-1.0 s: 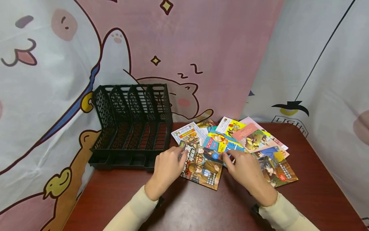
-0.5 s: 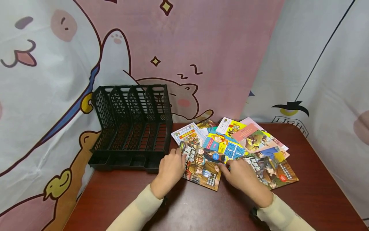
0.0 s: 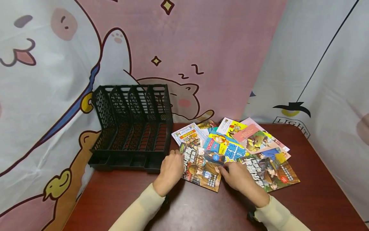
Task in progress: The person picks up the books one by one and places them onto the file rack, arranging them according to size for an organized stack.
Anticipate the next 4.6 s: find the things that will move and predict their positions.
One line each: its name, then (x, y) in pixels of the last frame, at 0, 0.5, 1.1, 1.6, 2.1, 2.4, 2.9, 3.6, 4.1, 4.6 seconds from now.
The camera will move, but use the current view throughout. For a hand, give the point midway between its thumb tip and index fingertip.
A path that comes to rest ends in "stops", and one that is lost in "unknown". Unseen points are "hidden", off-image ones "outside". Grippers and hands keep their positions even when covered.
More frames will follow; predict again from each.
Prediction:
dark brown Sherlock Holmes book: (202, 167) (204, 166) (206, 156) (204, 156) (205, 154) (206, 154) (207, 142) (201, 145) (191, 142) (175, 134)
left hand: (183, 157) (184, 157) (184, 146) (184, 140) (194, 132) (197, 131) (189, 127) (200, 134) (191, 131) (173, 124)
right hand: (223, 171) (226, 167) (229, 151) (227, 147) (220, 149) (220, 152) (224, 146) (214, 153) (210, 157) (196, 163)

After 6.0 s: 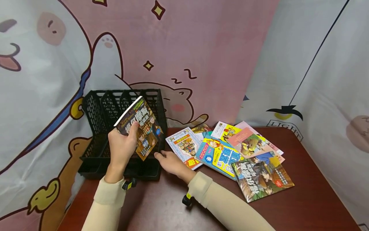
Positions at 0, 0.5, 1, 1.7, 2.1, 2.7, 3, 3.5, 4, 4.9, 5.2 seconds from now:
dark brown Sherlock Holmes book: (140, 128) (136, 123) (146, 121) (154, 123) (158, 122) (159, 123) (159, 122) (159, 119) (159, 112) (151, 123) (151, 123)
left hand: (137, 121) (132, 116) (145, 120) (156, 122) (162, 123) (164, 118) (163, 117) (163, 115) (166, 118) (219, 161) (231, 176)
right hand: (160, 151) (160, 151) (159, 152) (160, 152) (159, 153) (159, 153) (160, 152) (159, 153) (168, 159) (245, 152) (272, 153)

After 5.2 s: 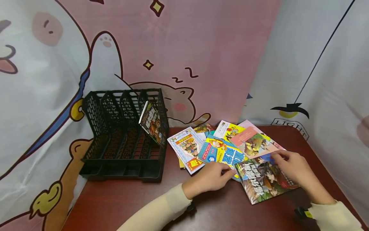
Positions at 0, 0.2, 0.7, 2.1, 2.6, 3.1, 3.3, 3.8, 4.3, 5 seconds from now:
green and brown Sherlock Holmes book: (266, 177) (266, 177) (267, 178) (235, 152) (211, 153) (207, 153) (208, 157) (209, 158) (210, 150) (197, 151)
left hand: (235, 177) (238, 185) (243, 189) (209, 147) (191, 140) (188, 134) (192, 134) (197, 133) (191, 128) (194, 131)
right hand: (277, 153) (283, 156) (288, 161) (257, 140) (228, 140) (228, 140) (225, 145) (219, 150) (222, 144) (211, 147)

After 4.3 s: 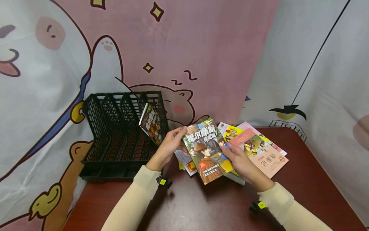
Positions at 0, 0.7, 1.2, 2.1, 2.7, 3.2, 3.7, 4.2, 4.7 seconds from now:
green and brown Sherlock Holmes book: (209, 151) (196, 152) (187, 154) (147, 150) (128, 148) (121, 137) (138, 129) (129, 130) (119, 132)
left hand: (191, 130) (193, 132) (183, 136) (142, 132) (119, 132) (111, 122) (127, 119) (119, 121) (110, 124)
right hand: (221, 145) (210, 148) (202, 163) (177, 169) (160, 156) stops

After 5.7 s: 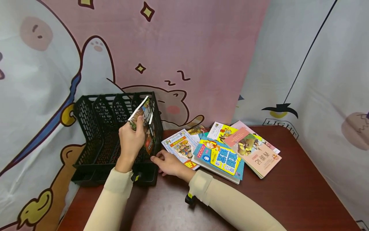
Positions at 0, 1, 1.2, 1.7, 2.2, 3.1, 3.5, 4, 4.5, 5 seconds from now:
green and brown Sherlock Holmes book: (144, 124) (152, 120) (153, 120) (150, 117) (133, 119) stops
blue and yellow workbook: (218, 158) (218, 158) (218, 158) (218, 158) (218, 158) (218, 158) (219, 159) (219, 158) (218, 158) (211, 151)
left hand: (143, 119) (151, 118) (152, 117) (151, 116) (163, 122) (202, 140) (201, 147) (201, 149) (199, 148) (192, 142)
right hand: (154, 159) (154, 158) (154, 158) (156, 160) (179, 160) (240, 157) (244, 167) (243, 169) (243, 166) (235, 157)

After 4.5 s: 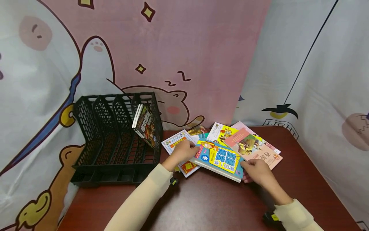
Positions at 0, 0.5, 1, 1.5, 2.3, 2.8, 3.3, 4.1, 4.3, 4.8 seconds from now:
blue and yellow workbook: (219, 159) (211, 152) (210, 147) (209, 144) (206, 160) (208, 145) (202, 134) (197, 152) (193, 153) (173, 153)
left hand: (199, 149) (192, 142) (194, 141) (192, 143) (197, 157) (199, 145) (197, 140) (187, 135) (185, 135) (166, 136)
right hand: (243, 167) (236, 158) (231, 144) (230, 140) (224, 141) (219, 139) (212, 142) (211, 153) (208, 156) (199, 170)

